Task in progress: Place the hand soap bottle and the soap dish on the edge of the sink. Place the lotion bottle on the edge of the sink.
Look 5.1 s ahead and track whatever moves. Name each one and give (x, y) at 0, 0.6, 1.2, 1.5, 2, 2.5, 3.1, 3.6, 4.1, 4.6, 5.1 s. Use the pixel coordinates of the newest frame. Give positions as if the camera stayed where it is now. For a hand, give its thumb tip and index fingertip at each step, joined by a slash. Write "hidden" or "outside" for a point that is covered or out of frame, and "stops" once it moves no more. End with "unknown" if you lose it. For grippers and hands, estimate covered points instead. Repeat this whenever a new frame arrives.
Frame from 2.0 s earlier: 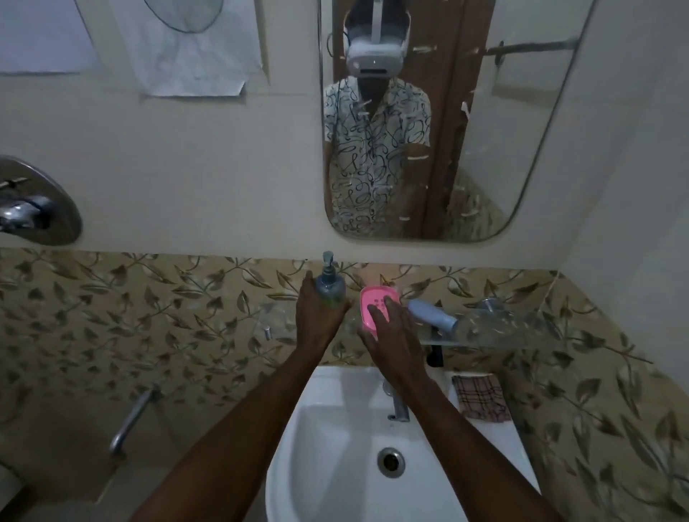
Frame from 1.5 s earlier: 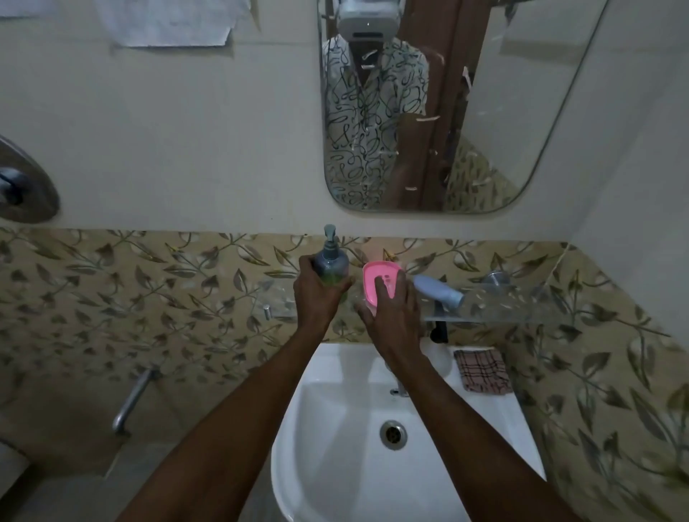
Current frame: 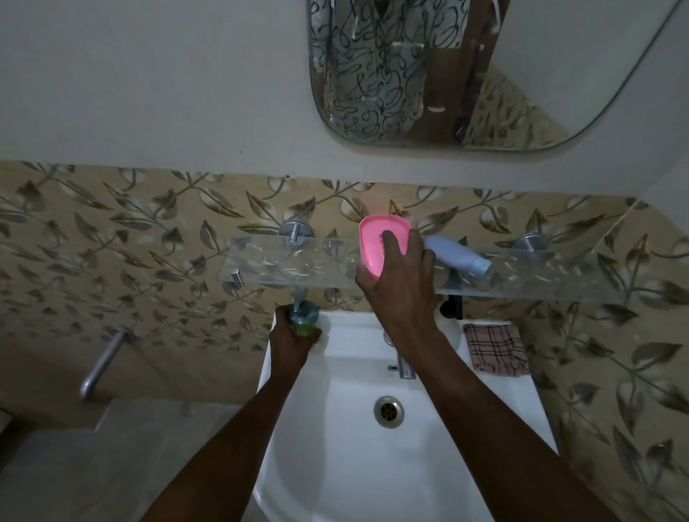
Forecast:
green hand soap pump bottle: (305, 319) (303, 322) (303, 322) (303, 322) (303, 322) (303, 322) (303, 322) (303, 322) (303, 322) (295, 321) (290, 324)
pink and white soap dish: (384, 243) (351, 347) (348, 333) (351, 331) (354, 333) (355, 333) (353, 334) (355, 332) (341, 334) stops
light blue lotion bottle: (456, 256) (456, 256) (456, 256) (456, 256) (443, 248) (395, 334) hidden hidden hidden hidden hidden
left hand: (322, 336)/(297, 314) (312, 355)/(317, 342) (355, 342)/(349, 342) (355, 341)/(347, 347) (352, 351)/(353, 323) (351, 346)/(367, 328) (344, 358)/(358, 328) (355, 349)/(348, 310) (335, 345)/(330, 343) (313, 332)/(293, 313) (305, 339)/(288, 313)
right hand: (363, 265)/(390, 228) (343, 365)/(353, 341) (363, 331)/(376, 341) (433, 281)/(435, 273) (440, 260)/(457, 241) (387, 333)/(401, 314) (379, 320)/(378, 319) (380, 319)/(382, 323) (382, 323)/(382, 319) (379, 317)/(370, 328) (389, 326)/(387, 312)

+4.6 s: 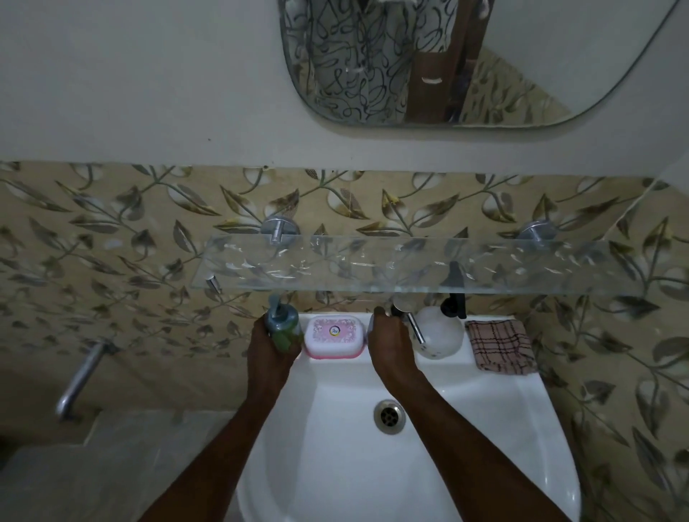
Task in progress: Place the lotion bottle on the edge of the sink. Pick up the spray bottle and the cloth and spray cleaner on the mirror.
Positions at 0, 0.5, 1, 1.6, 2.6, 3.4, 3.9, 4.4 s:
white spray bottle with black nozzle: (439, 329) (439, 329) (439, 329) (439, 329) (544, 398) (596, 407) (673, 422) (671, 395)
pink checkered cloth: (502, 346) (502, 346) (502, 346) (502, 346) (501, 344) (472, 330) (412, 303) (207, 260)
left hand: (304, 338)/(282, 318) (295, 345)/(276, 318) (313, 380)/(293, 357) (433, 374)/(435, 345) (479, 328)/(462, 326) unknown
right hand: (375, 318)/(366, 331) (386, 327)/(384, 312) (376, 328)/(386, 302) (490, 339)/(483, 340) (551, 342)/(551, 331) unknown

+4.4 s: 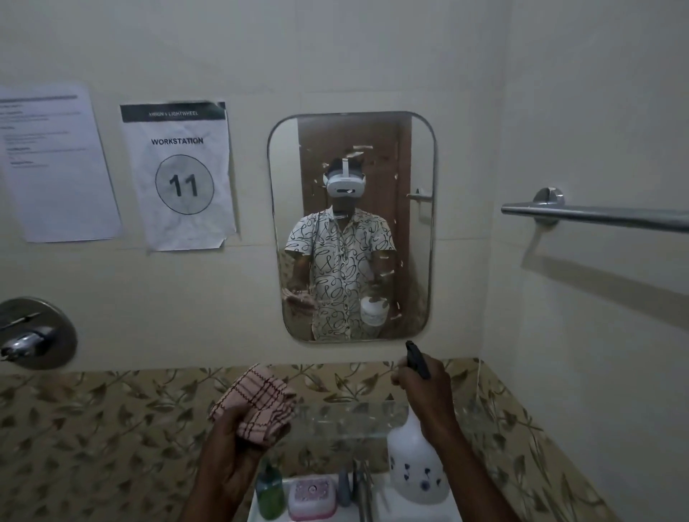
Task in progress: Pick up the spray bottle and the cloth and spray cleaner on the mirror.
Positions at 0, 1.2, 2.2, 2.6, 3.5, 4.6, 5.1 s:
white spray bottle with black nozzle: (417, 454) (384, 382) (320, 277) (370, 257) (354, 509) outside outside
pink checkered cloth: (256, 405) (245, 355) (234, 299) (271, 238) (255, 362) (244, 451) (299, 446)
left hand: (254, 409)/(266, 393) (250, 365)/(250, 333) (237, 310)/(247, 295) (271, 255)/(279, 241) (253, 373)/(262, 353) (244, 465)/(247, 428) (298, 460)/(302, 423)
right hand: (400, 377)/(399, 380) (384, 295)/(379, 309) (301, 202)/(298, 212) (356, 173)/(349, 186) (325, 431)/(330, 424) (320, 463)/(318, 474) (406, 464)/(405, 476)

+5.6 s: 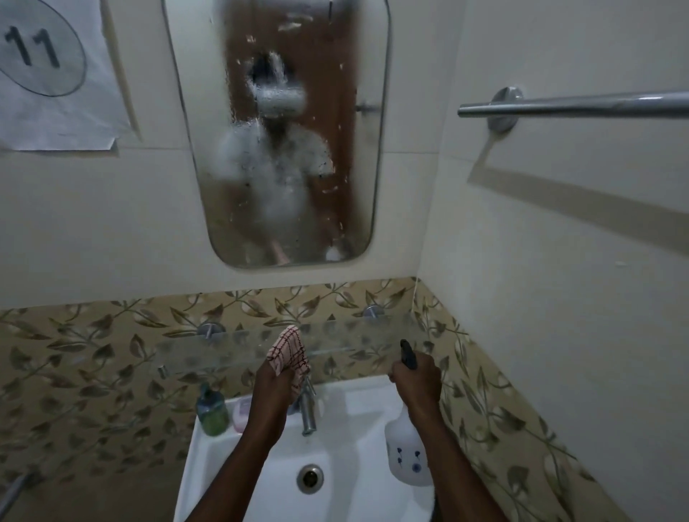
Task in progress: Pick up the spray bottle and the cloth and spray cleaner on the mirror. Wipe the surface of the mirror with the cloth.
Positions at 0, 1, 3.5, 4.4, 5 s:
white spray bottle with black nozzle: (408, 444) (368, 465) hidden hidden hidden
pink checkered cloth: (289, 357) (280, 417) hidden (325, 4) (210, 37)
left hand: (290, 372)/(291, 343) (283, 429)/(290, 415) unknown
right hand: (399, 372)/(396, 380) (357, 410)/(373, 421) unknown

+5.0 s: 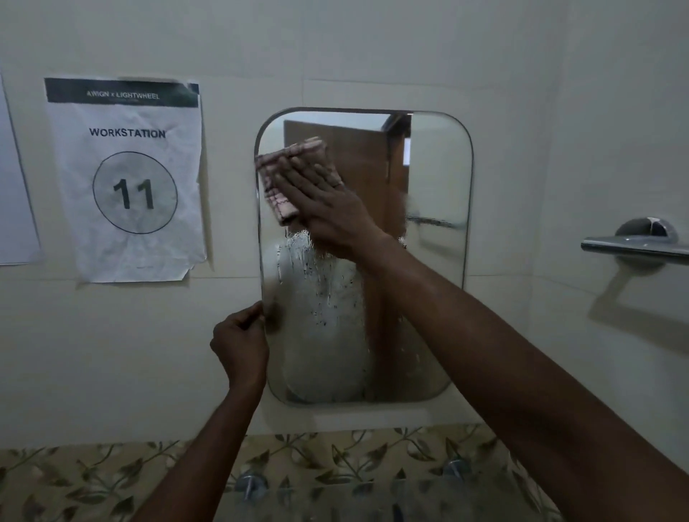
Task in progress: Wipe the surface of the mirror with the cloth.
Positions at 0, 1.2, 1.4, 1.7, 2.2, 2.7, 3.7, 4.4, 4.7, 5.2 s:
pink checkered cloth: (295, 178) (416, 211) (437, 244) (277, 252) (448, 272) (282, 298) (285, 346) (385, 372) (285, 384) (431, 395)
right hand: (297, 208)/(282, 172) (396, 233)/(414, 198) (417, 244)/(449, 230) (266, 286)/(267, 245) (432, 297)/(444, 266) (270, 334)/(270, 295) (279, 379)/(268, 351) (364, 401)/(385, 372) (266, 410)/(263, 383) (425, 425)/(419, 401)

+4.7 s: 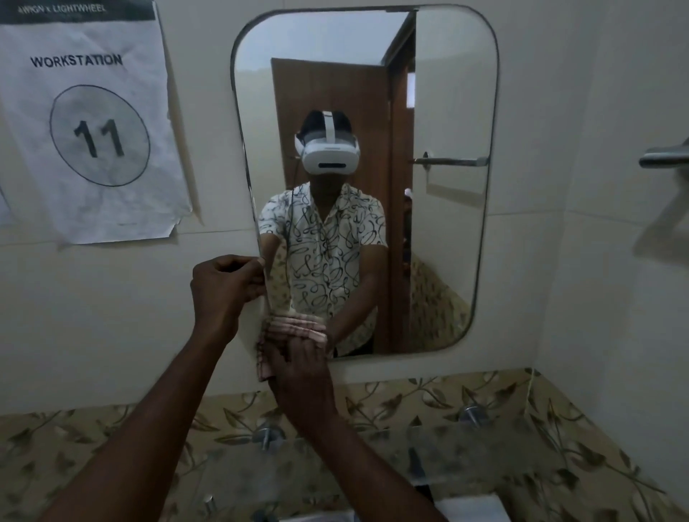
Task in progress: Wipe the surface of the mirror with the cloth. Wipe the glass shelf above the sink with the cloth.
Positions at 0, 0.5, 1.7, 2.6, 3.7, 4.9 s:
pink checkered cloth: (292, 341) (446, 346) (503, 442) (358, 471) (448, 433) (331, 442)
left hand: (263, 260)/(263, 262) (265, 262)/(262, 263) outside/(206, 499) outside/(186, 508) outside/(188, 512) (201, 521)/(185, 508)
right hand: (275, 367)/(269, 341) (441, 376)/(434, 352) (493, 458)/(495, 448) (354, 512)/(350, 494) (427, 437)/(436, 425) (321, 470)/(320, 439)

